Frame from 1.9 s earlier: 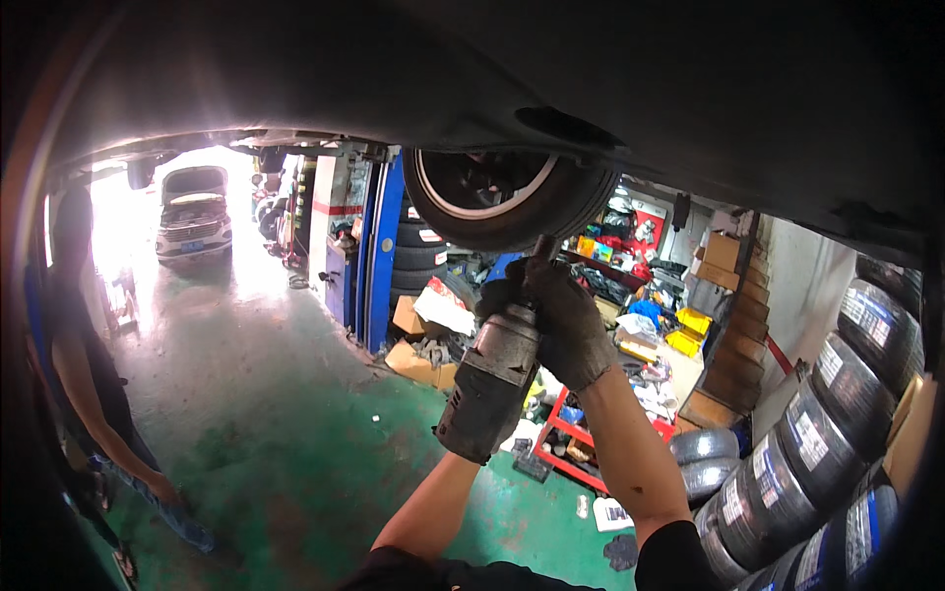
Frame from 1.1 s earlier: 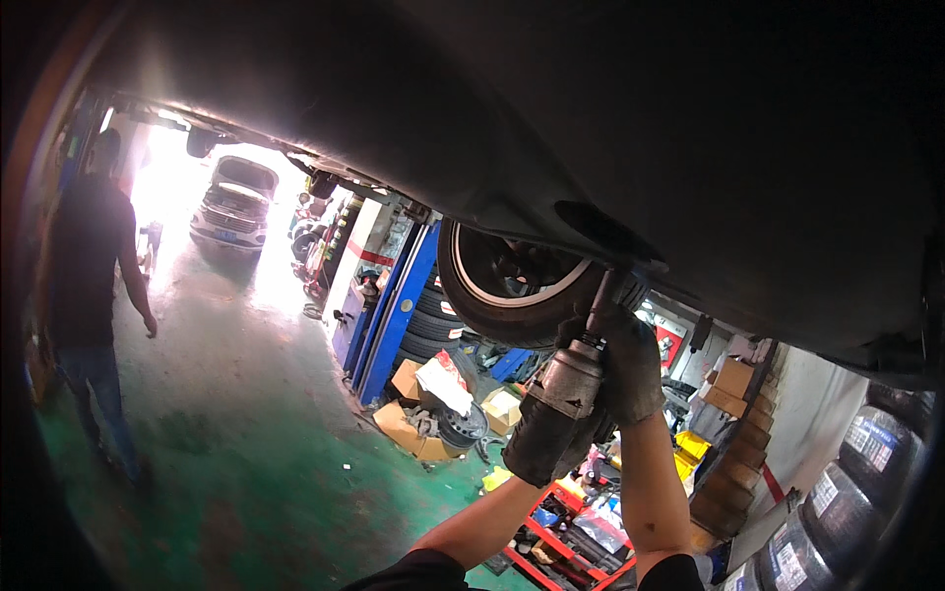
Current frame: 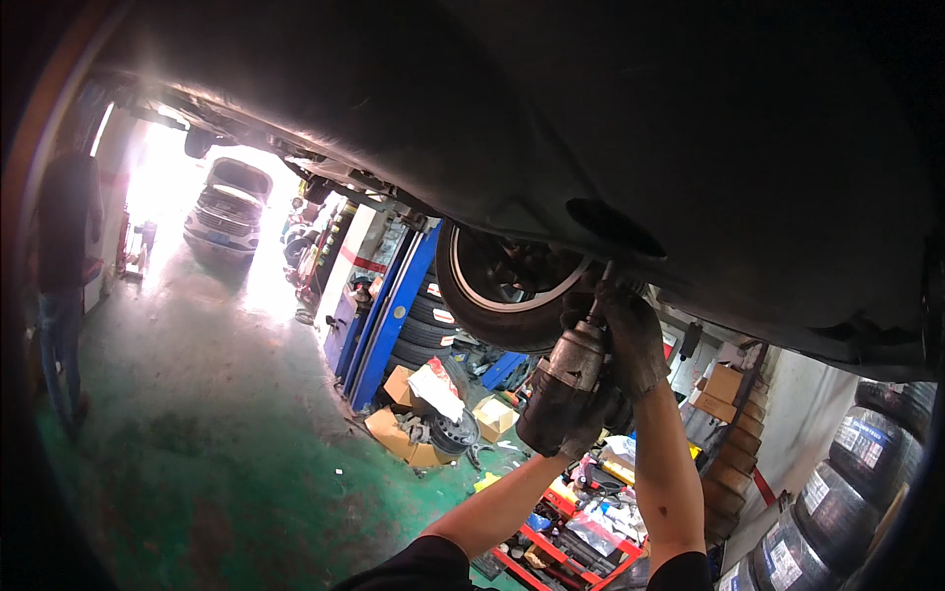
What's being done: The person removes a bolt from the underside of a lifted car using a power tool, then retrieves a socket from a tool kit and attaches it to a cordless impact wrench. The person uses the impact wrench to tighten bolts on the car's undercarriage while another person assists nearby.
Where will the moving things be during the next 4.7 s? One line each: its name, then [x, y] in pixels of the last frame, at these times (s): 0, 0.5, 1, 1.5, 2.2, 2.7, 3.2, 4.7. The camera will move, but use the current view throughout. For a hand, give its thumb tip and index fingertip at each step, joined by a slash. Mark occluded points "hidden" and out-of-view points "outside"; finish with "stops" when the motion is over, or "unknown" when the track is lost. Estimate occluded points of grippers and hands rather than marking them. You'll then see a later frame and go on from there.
grey cordless impact wrench: [564, 387] [525, 378] [399, 549] outside hidden hidden hidden outside
dark deep impact socket: [604, 290] [576, 284] [416, 437] outside hidden hidden outside hidden
left hand: [617, 390]/[617, 375] [579, 390]/[569, 357] [441, 552]/[459, 536] outside unknown
right hand: [605, 283]/[588, 281] [575, 301]/[568, 286] [747, 343]/[771, 324] [739, 299]/[751, 272] [719, 312]/[734, 294] [743, 318]/[763, 300] [592, 507]/[543, 533] unknown

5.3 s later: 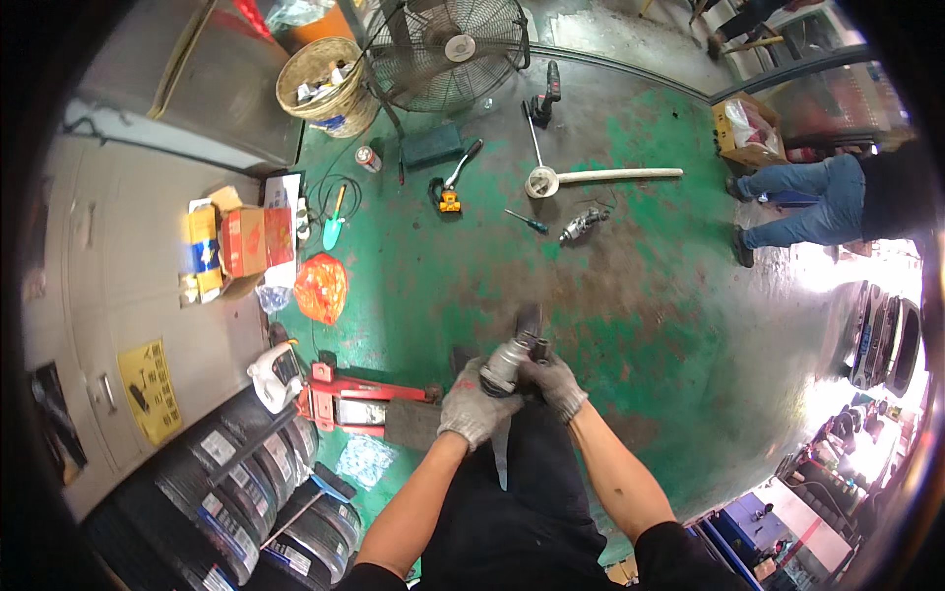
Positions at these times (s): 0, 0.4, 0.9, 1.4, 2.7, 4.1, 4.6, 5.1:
grey cordless impact wrench: [503, 369] [439, 247] [407, 219] [410, 215] [405, 222] stops
dark deep impact socket: [539, 352] [549, 213] hidden hidden hidden hidden hidden hidden
black and red cordless drill: [548, 95] [548, 95] [548, 95] [555, 101] [499, 150] stops
green socket set case: [431, 146] [431, 146] [431, 146] [431, 146] [439, 161] [435, 166] [428, 161] [426, 160]
left hand: [520, 398]/[485, 362] [449, 266]/[424, 256] [412, 236]/[389, 229] [415, 225]/[381, 217] [435, 165]/[414, 157] [420, 167]/[422, 151] [398, 145]/[394, 135] [408, 182]/[399, 173]
right hand: [519, 361]/[517, 349] [541, 213]/[539, 224] [553, 138]/[577, 135] [546, 112]/[564, 120] [440, 180]/[451, 182] [442, 164]/[445, 162] [462, 165]/[467, 159] [447, 137]/[448, 131]

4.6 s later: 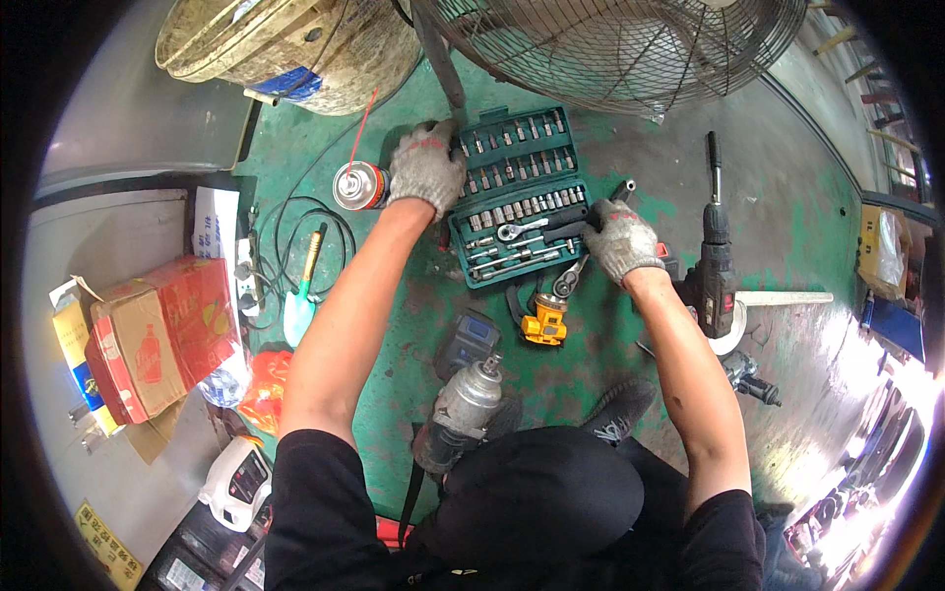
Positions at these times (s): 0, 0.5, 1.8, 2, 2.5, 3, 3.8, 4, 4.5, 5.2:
black and red cordless drill: [713, 278] [713, 278] [713, 278] [713, 278] [713, 278] [713, 278] [713, 278] [710, 249] outside hidden
green socket set case: [518, 199] [514, 197] [519, 198] [519, 199] [521, 199] [522, 198] [513, 179] [513, 179] hidden hidden
left hand: [457, 152]/[451, 125] [468, 247]/[450, 218] [460, 241]/[444, 237] [460, 242]/[444, 236] [460, 243]/[443, 238] [463, 242]/[445, 238] [578, 240]/[584, 207] [634, 261]/[642, 242] [717, 565]/[707, 552] outside
right hand: [588, 227]/[597, 213] [567, 156]/[569, 141] [517, 127]/[532, 123] [522, 130]/[531, 122] [529, 136]/[531, 124] [474, 193]/[492, 187] [646, 297]/[647, 268] [810, 383]/[815, 354] outside outside

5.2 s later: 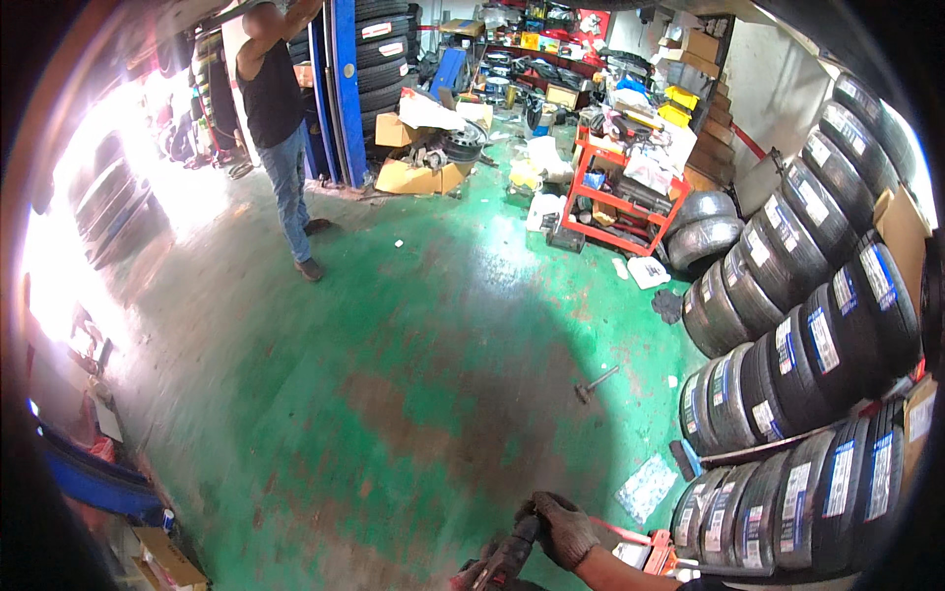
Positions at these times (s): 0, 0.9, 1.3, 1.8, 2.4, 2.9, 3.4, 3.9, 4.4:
black and red cordless drill: [506, 560] [476, 160] [487, 84] [522, 56] [534, 48] [553, 41] [575, 50] [596, 63] [587, 69]
left hand: [476, 567]/[488, 558] [476, 207]/[478, 216] [482, 125]/[483, 127] [511, 85]/[517, 88] [523, 73]/[528, 74] [539, 63]/[544, 64] [560, 68]/[565, 69] [585, 72]/[588, 75] [578, 74]/[578, 77]
right hand: [534, 509]/[527, 512] [509, 213]/[502, 217] [512, 121]/[506, 125] [544, 89]/[539, 90] [549, 72]/[547, 74] [563, 60]/[563, 61] [583, 68]/[583, 69] [643, 90]/[646, 94] [642, 96]/[644, 100]

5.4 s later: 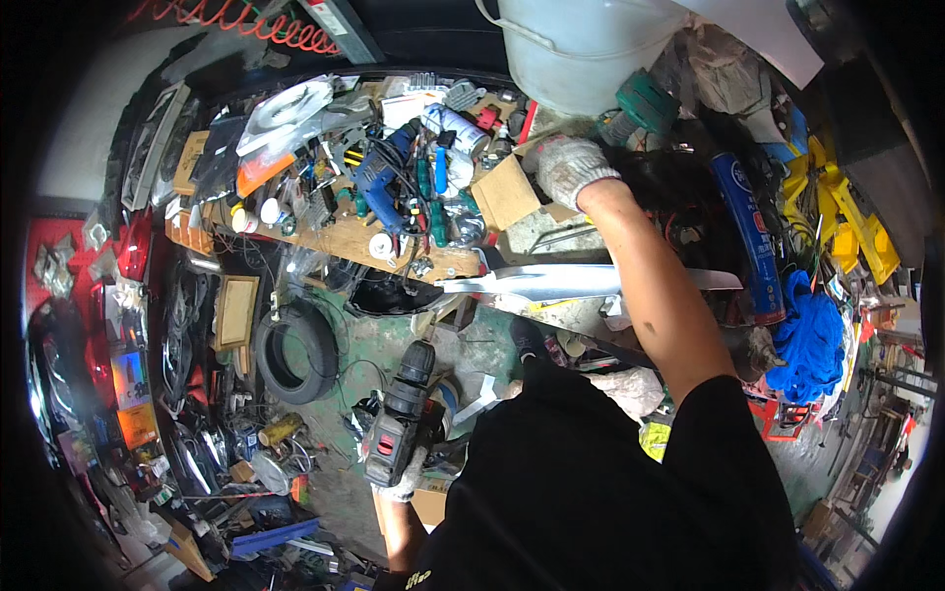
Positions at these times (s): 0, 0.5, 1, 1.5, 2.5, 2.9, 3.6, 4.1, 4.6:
black and red cordless drill: [400, 418] [400, 429] [398, 428] [383, 434] [394, 438] [396, 431] [401, 422] [392, 412] [398, 416]
right hand: [546, 164]/[549, 164] [556, 165]/[555, 163] [554, 146]/[553, 145] [553, 156]/[549, 150] [557, 146]/[557, 145] [558, 161]/[561, 159] [555, 159]/[552, 148] [558, 188]/[559, 185] [554, 183]/[553, 174]

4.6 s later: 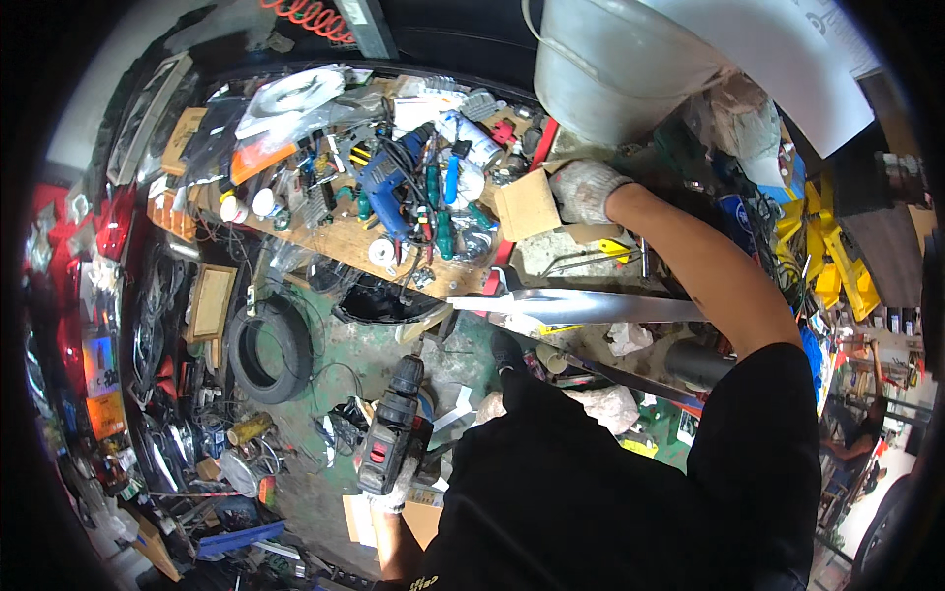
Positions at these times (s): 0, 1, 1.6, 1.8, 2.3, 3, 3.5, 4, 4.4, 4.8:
black and red cordless drill: [391, 430] [427, 503] [401, 424] [377, 415] [367, 400] [396, 512] [484, 553] [659, 571] outside [743, 575]
small metal bit adapter: hidden [500, 442] [439, 376] [424, 359] [396, 325] [454, 452] [568, 522] [688, 567] outside [738, 590]
left hand: [409, 452]/[391, 435] [447, 530]/[436, 497] [427, 433]/[417, 422] [403, 435]/[394, 415] [395, 421]/[387, 400] [417, 524]/[404, 509] [487, 564]/[496, 544] [633, 569]/[643, 558] outside/[719, 590] [736, 573]/[742, 572]
right hand: [567, 207]/[566, 197] [648, 379]/[647, 387] [597, 182]/[603, 173] [581, 189]/[589, 183] [579, 197]/[578, 199] [626, 469]/[607, 482] outside/[601, 585] [693, 582]/[695, 575] outside outside

